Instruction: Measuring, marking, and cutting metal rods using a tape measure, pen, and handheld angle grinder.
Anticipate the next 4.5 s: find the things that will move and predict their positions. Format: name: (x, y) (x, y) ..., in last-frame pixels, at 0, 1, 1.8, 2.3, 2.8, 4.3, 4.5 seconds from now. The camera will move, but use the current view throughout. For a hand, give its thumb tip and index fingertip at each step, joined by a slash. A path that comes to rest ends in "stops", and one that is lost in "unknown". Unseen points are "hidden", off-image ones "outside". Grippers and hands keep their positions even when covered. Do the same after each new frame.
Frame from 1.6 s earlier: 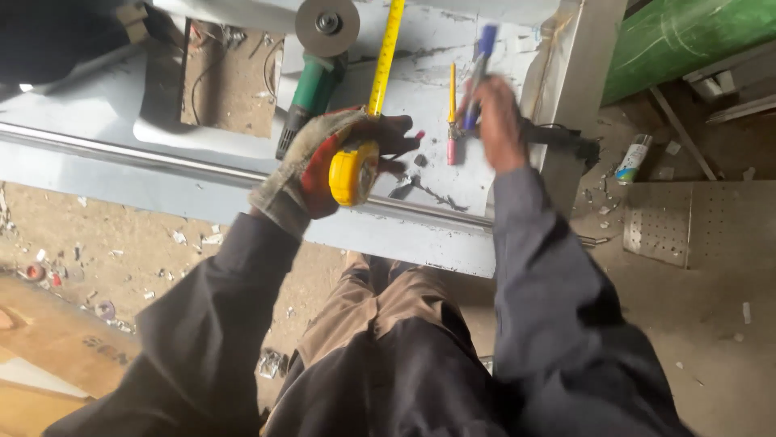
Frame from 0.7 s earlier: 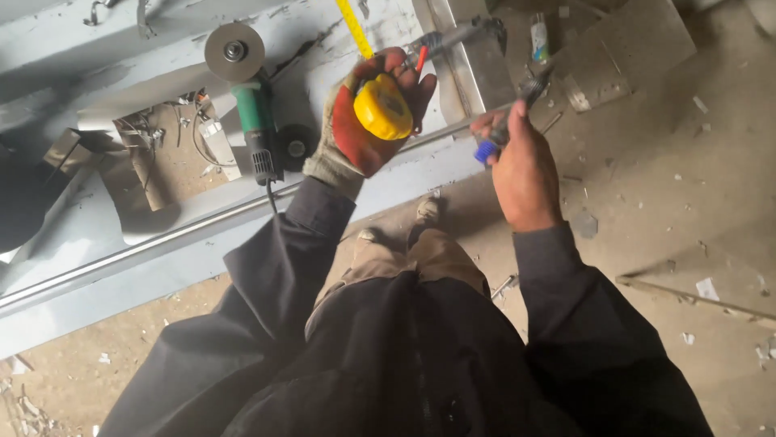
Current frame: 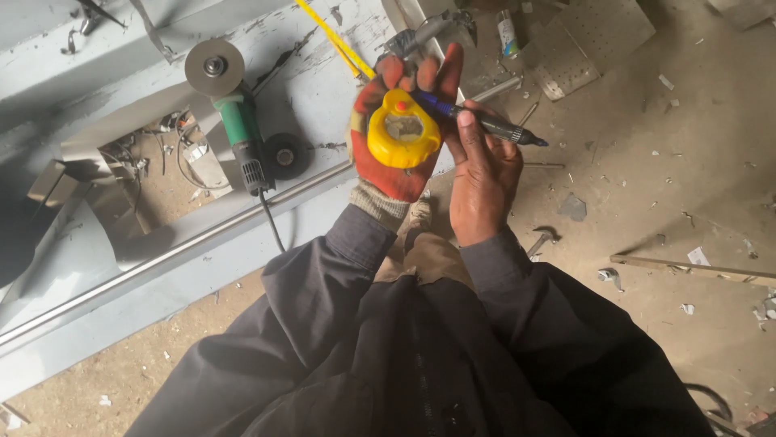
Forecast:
yellow tape measure: (403, 131) (429, 158) (280, 246) (260, 230) (268, 229) (270, 238) (270, 238)
blue marker pen: (480, 120) (505, 119) (463, 135) (484, 126) (483, 74) (410, 106) (406, 111)
left hand: (379, 80)/(395, 82) (423, 87)/(433, 86) (320, 202)/(323, 205) (294, 183)/(285, 204) (292, 187)/(282, 192) (292, 203)/(284, 195) (292, 204)/(285, 194)
right hand: (464, 119)/(464, 109) (496, 109)/(487, 121) (454, 114)/(460, 121) (488, 105)/(484, 108) (461, 69)/(452, 65) (385, 124)/(388, 129) (385, 128)/(387, 132)

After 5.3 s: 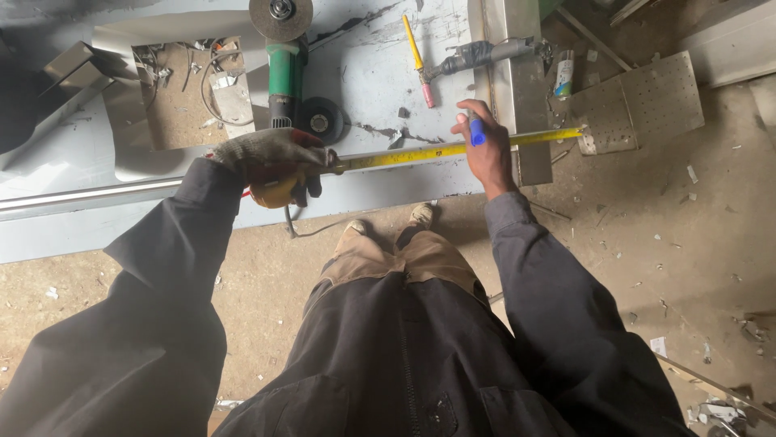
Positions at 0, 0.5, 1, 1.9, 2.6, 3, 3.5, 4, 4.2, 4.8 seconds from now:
yellow tape measure: (278, 188) (328, 173) (350, 160) (336, 79) stops
blue marker pen: (475, 127) (490, 95) (524, 60) (471, 84) (467, 99) (473, 129) (464, 104) (476, 34) (452, 56) (410, 61)
left hand: (331, 167)/(333, 166) (362, 155)/(388, 119) (388, 132)/(412, 93) outside (475, 3)/outside (471, 42)/(480, 41) (457, 16)/(466, 7) outside outside (399, 30)/outside
right hand: (461, 117)/(457, 107) (492, 51)/(483, 46) (520, 30)/(529, 26) (459, 72)/(452, 94) (467, 47)/(463, 56) (472, 82)/(463, 87) (465, 100)/(473, 112) (495, 32)/(487, 21) (478, 47)/(466, 80) (417, 45)/(401, 64)

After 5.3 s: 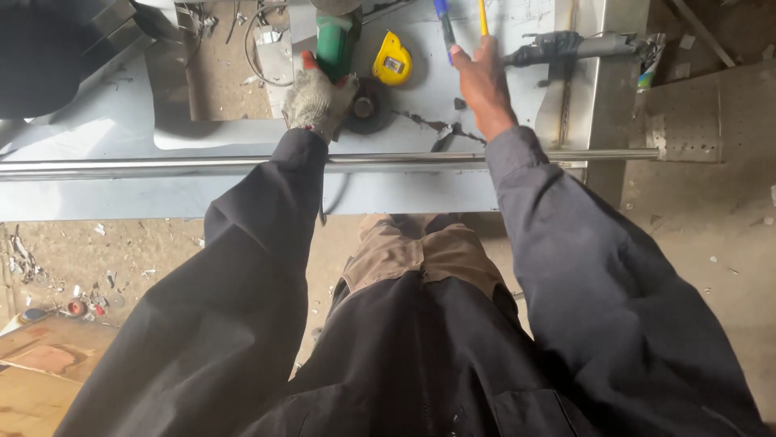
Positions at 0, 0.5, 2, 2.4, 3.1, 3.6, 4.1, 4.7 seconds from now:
blue marker pen: (445, 24) hidden (474, 30) stops
green angle grinder: (333, 49) (406, 69) outside outside outside outside outside outside
long metal rod: (335, 161) (335, 161) (405, 165) (534, 141) (569, 131) (568, 136) (562, 147) (548, 156)
left hand: (352, 75)/(302, 47) (406, 90)/(399, 71) (421, 170)/(421, 158) (571, 149)/(572, 140) (598, 137)/(596, 134) (598, 133)/(585, 143) (599, 146)/(580, 151) (585, 154)/(575, 152)
right hand: (459, 46)/(481, 37) (430, 57)/(431, 51) outside outside outside outside outside outside

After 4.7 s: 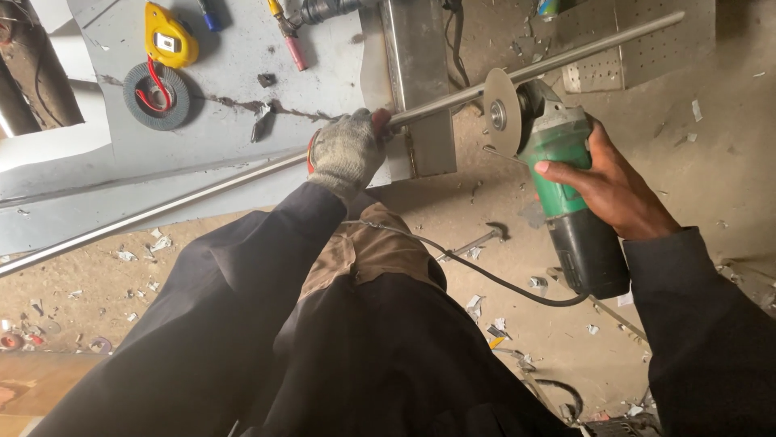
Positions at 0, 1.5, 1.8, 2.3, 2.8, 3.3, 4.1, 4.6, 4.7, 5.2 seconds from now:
green angle grinder: (563, 182) (565, 180) (560, 192) (559, 194) (563, 187) (556, 186) (551, 186) (550, 189) (555, 185) (553, 204)
left hand: (387, 128)/(387, 125) (389, 125)/(379, 134) (389, 134)/(385, 145) (389, 132)/(383, 135) (393, 136)/(386, 139) (390, 136)/(386, 136) (389, 136)/(387, 138) (393, 135)/(382, 133) (393, 136)/(381, 139) (389, 147)/(389, 142)
right hand: (546, 164)/(553, 119) (546, 165)/(554, 123) (538, 182)/(562, 134) (537, 185)/(555, 139) (539, 175)/(566, 133) (534, 175)/(546, 139) (527, 181)/(567, 131) (530, 182)/(571, 139) (535, 181)/(544, 145) (535, 197)/(544, 163)

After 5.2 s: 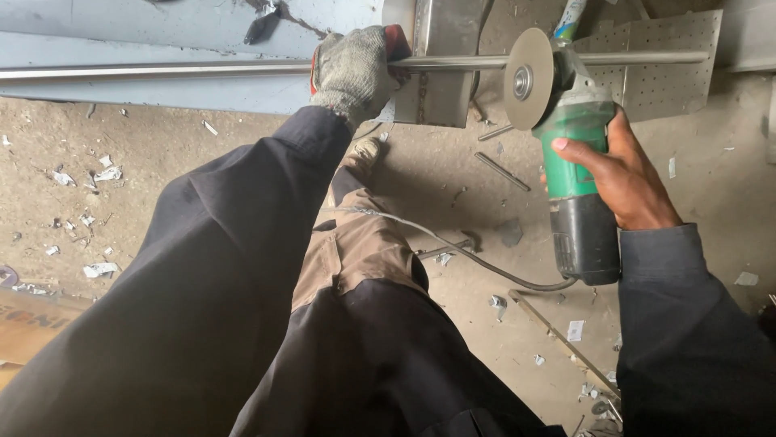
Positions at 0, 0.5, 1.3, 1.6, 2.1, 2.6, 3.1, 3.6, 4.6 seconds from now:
green angle grinder: (574, 158) (561, 160) (551, 164) (551, 161) (558, 157) (577, 165) (563, 168) (560, 166) (562, 156)
right hand: (559, 141)/(571, 113) (546, 142)/(602, 112) (537, 146)/(559, 112) (538, 145)/(555, 121) (543, 138)/(588, 113) (563, 148)/(574, 115) (551, 153)/(567, 120) (546, 149)/(570, 119) (552, 136)/(582, 107)

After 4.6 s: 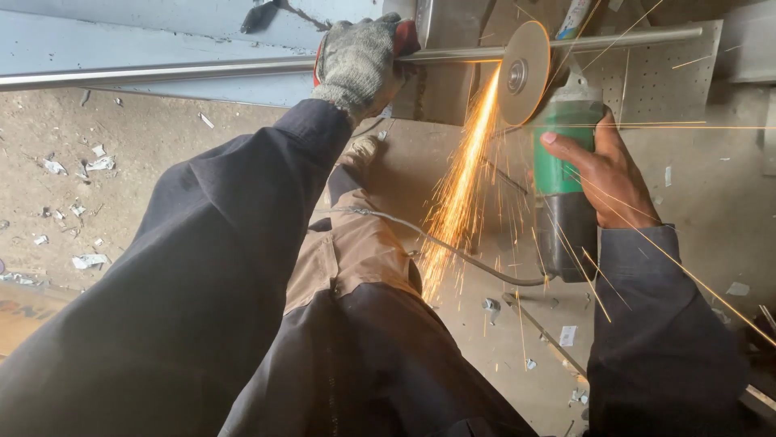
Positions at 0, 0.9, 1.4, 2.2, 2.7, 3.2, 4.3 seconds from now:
green angle grinder: (561, 154) (562, 163) (556, 108) (571, 166) (575, 174) (584, 155) (572, 185)
long metal rod: (355, 61) (224, 54) outside outside outside (319, 41) (344, 65)
left hand: (410, 58)/(405, 53) (289, 54)/(295, 33) outside outside (369, 4)/(356, 23) (383, 18)/(372, 19) (383, 71)/(393, 62)
right hand: (552, 133)/(582, 105) (563, 145)/(562, 125) (560, 87)/(547, 69) (567, 140)/(586, 117) (571, 145)/(585, 126) (571, 130)/(586, 100) (565, 168)/(586, 131)

